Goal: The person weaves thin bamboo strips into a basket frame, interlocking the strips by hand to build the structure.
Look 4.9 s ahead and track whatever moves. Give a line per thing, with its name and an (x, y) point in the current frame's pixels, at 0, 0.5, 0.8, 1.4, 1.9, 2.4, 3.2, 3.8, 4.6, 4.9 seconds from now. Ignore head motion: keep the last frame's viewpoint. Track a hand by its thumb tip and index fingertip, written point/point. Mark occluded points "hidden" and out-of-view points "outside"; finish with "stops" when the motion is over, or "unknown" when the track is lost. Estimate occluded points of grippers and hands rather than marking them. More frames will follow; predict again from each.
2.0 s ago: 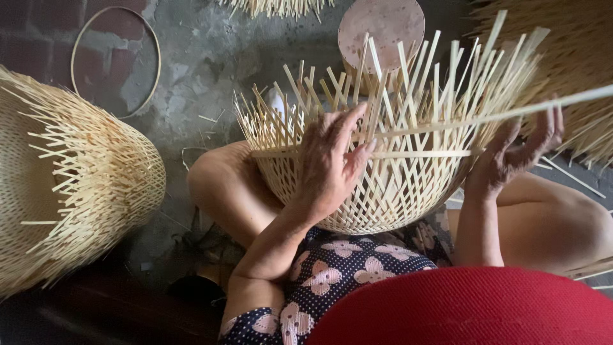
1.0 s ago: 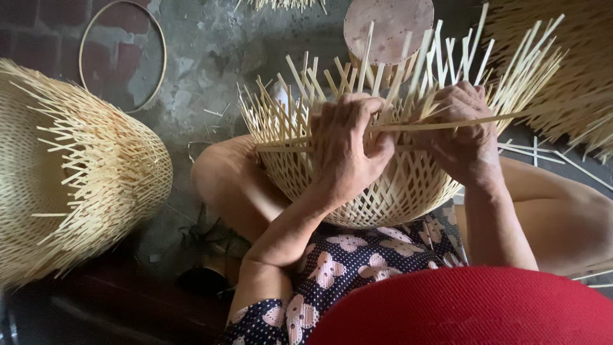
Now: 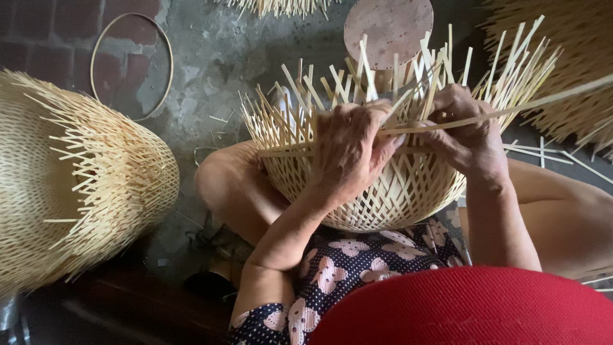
partly woven bamboo basket: (375, 163) (377, 163) (379, 164) (375, 166) (370, 166) (368, 164) (366, 168) (363, 169) stops
long thin bamboo strip: (484, 117) (486, 126) (491, 129) (498, 128) (501, 61) (496, 78) (495, 95) (440, 116) (498, 121) (463, 126)
left hand: (397, 138)/(385, 110) (392, 143)/(385, 106) (391, 145)/(382, 100) (394, 138)/(375, 91) (385, 132)/(373, 89) (381, 131)/(376, 92) (386, 147)/(371, 101) (383, 156)/(369, 101) (372, 141)/(360, 96) (363, 137)/(353, 98)
right hand: (424, 124)/(432, 121) (413, 121)/(413, 114) (415, 138)/(419, 127) (490, 125)/(450, 127) (440, 121)/(452, 108) (425, 136)/(435, 133) (402, 142)/(426, 117) (388, 149)/(400, 139) (423, 136)/(436, 130) (429, 132)/(434, 131)

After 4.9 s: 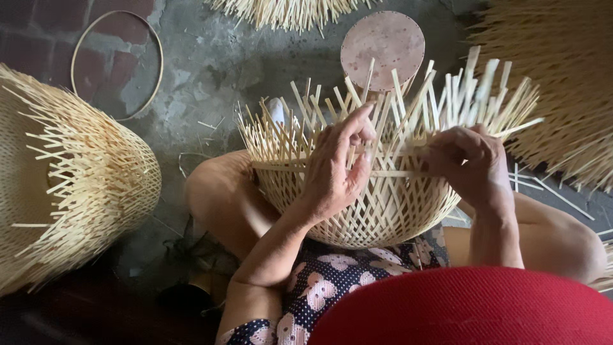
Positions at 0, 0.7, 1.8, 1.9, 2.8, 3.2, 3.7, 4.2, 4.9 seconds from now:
partly woven bamboo basket: (364, 174) (376, 166) (376, 172) (373, 172) (372, 169) (364, 169) (366, 167) (368, 168) (375, 156)
long thin bamboo strip: (460, 144) (497, 131) (485, 142) (495, 143) (506, 129) (476, 143) (535, 129) (501, 129) (436, 132)
left hand: (367, 148)/(364, 109) (386, 149)/(384, 129) (386, 150)/(392, 124) (384, 151)/(391, 115) (399, 149)/(409, 101) (393, 146)/(405, 97) (405, 135)/(414, 91) (395, 135)/(401, 91) (387, 185)/(378, 177)
right hand: (427, 148)/(432, 146) (419, 193)/(434, 168) (400, 168)/(405, 149) (405, 164)/(409, 152) (438, 149)/(437, 140) (421, 132)/(422, 130) (448, 150)/(457, 144) (441, 134)/(453, 132) (447, 125)/(449, 127)

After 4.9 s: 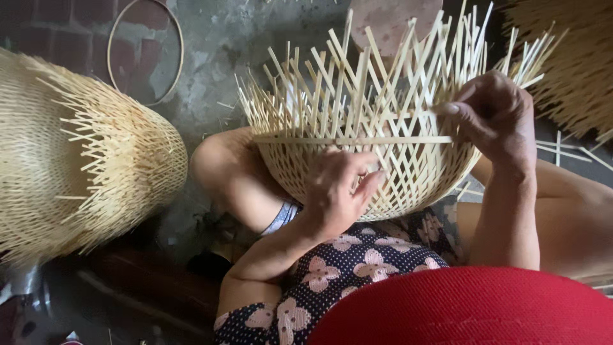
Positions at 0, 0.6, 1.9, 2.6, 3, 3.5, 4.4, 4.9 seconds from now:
partly woven bamboo basket: (372, 139) (376, 134) (359, 138) (360, 139) (362, 140) (361, 148) (358, 147) (365, 145)
long thin bamboo strip: (441, 111) (446, 108) (433, 109) (438, 107) (445, 107) (496, 103) (510, 100) (506, 103)
left hand: (384, 171)/(372, 162) (410, 208)/(394, 164) (371, 198)/(345, 147) (349, 152)/(331, 125) (385, 136)/(388, 119) (387, 152)/(395, 122) (390, 149)/(407, 122) (399, 146)/(415, 122)
right hand: (452, 104)/(456, 105) (458, 104)/(461, 104) (445, 103)/(450, 105) (450, 103)/(458, 105) (449, 103)/(459, 100) (407, 98)/(405, 77) (401, 101)/(399, 74) (401, 96)/(402, 80)

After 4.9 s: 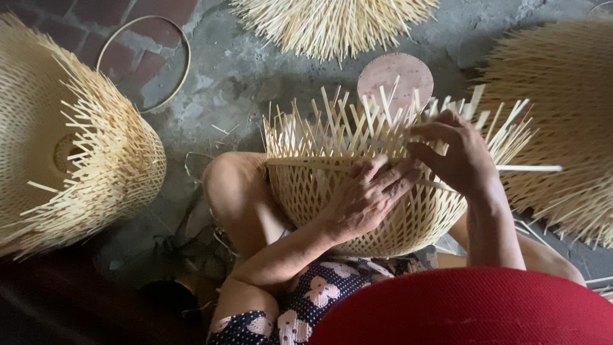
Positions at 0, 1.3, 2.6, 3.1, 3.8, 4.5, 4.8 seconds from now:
partly woven bamboo basket: (374, 182) (371, 182) (366, 181) (366, 176) (352, 178) (362, 174) (359, 174)
long thin bamboo strip: (488, 168) (492, 166) (476, 168) (475, 165) (463, 153) (468, 159) (469, 162)
left hand: (400, 188)/(419, 170) (401, 186)/(420, 174) (369, 179)/(358, 148) (379, 173)/(364, 147) (358, 167)/(336, 141) (364, 173)/(354, 146) (368, 173)/(352, 151)
right hand: (410, 148)/(412, 137) (403, 156)/(406, 144) (384, 157)/(386, 138) (386, 147)/(390, 133) (362, 145)/(369, 124) (371, 141)/(374, 131) (373, 138)/(372, 129)

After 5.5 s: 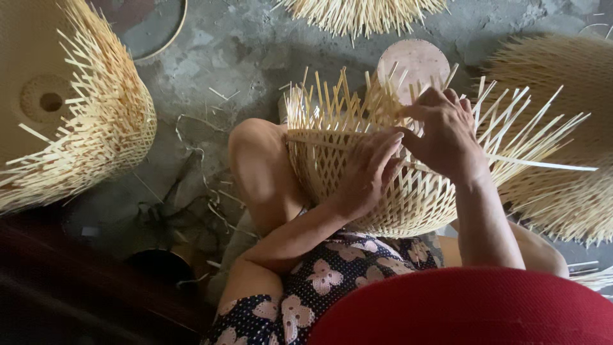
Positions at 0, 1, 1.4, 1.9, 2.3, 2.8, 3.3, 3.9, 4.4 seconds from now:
partly woven bamboo basket: (387, 161) (394, 171) (411, 171) (359, 187) (399, 171) (420, 122) (415, 117) (403, 133) (408, 142)
long thin bamboo strip: (498, 158) (469, 166) (475, 166) (460, 176) (525, 185) outside (594, 40) hidden hidden
left hand: (401, 163)/(395, 139) (391, 168)/(382, 142) (406, 163)/(402, 141) (335, 158)/(312, 124) (327, 150)/(309, 130) (350, 83)/(339, 66) (344, 82)/(337, 75) (356, 79)/(349, 77) (347, 90)/(343, 90)
right hand: (398, 132)/(402, 118) (479, 166)/(490, 172) (490, 165)/(493, 170) (458, 183)/(443, 182) (496, 179)/(481, 161) (514, 144)/(494, 141) (490, 135)/(493, 124) (516, 124)/(486, 135) (511, 129)/(523, 118)

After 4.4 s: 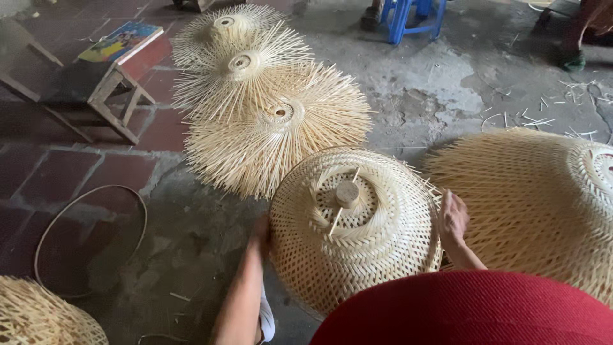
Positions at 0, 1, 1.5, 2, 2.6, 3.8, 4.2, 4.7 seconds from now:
partly woven bamboo basket: (352, 230) (351, 225) (349, 235) (342, 235) (338, 239) (330, 238) (332, 242) (332, 235)
long thin bamboo strip: hidden (400, 140) (394, 148) (387, 149) (381, 156) stops
left hand: (284, 206)/(286, 205) (270, 187)/(278, 189) (279, 178)/(288, 174) (291, 165)/(300, 160) (307, 153)/(314, 159) (317, 149)/(323, 157) (319, 155)/(322, 161) (274, 174)/(277, 179)
right hand: (426, 195)/(433, 183) (418, 176)/(409, 175) (414, 175)/(406, 170) (402, 174)/(394, 173) (397, 175)/(390, 180) (387, 193)/(384, 174) (389, 176)/(383, 182) (428, 251)/(428, 248)

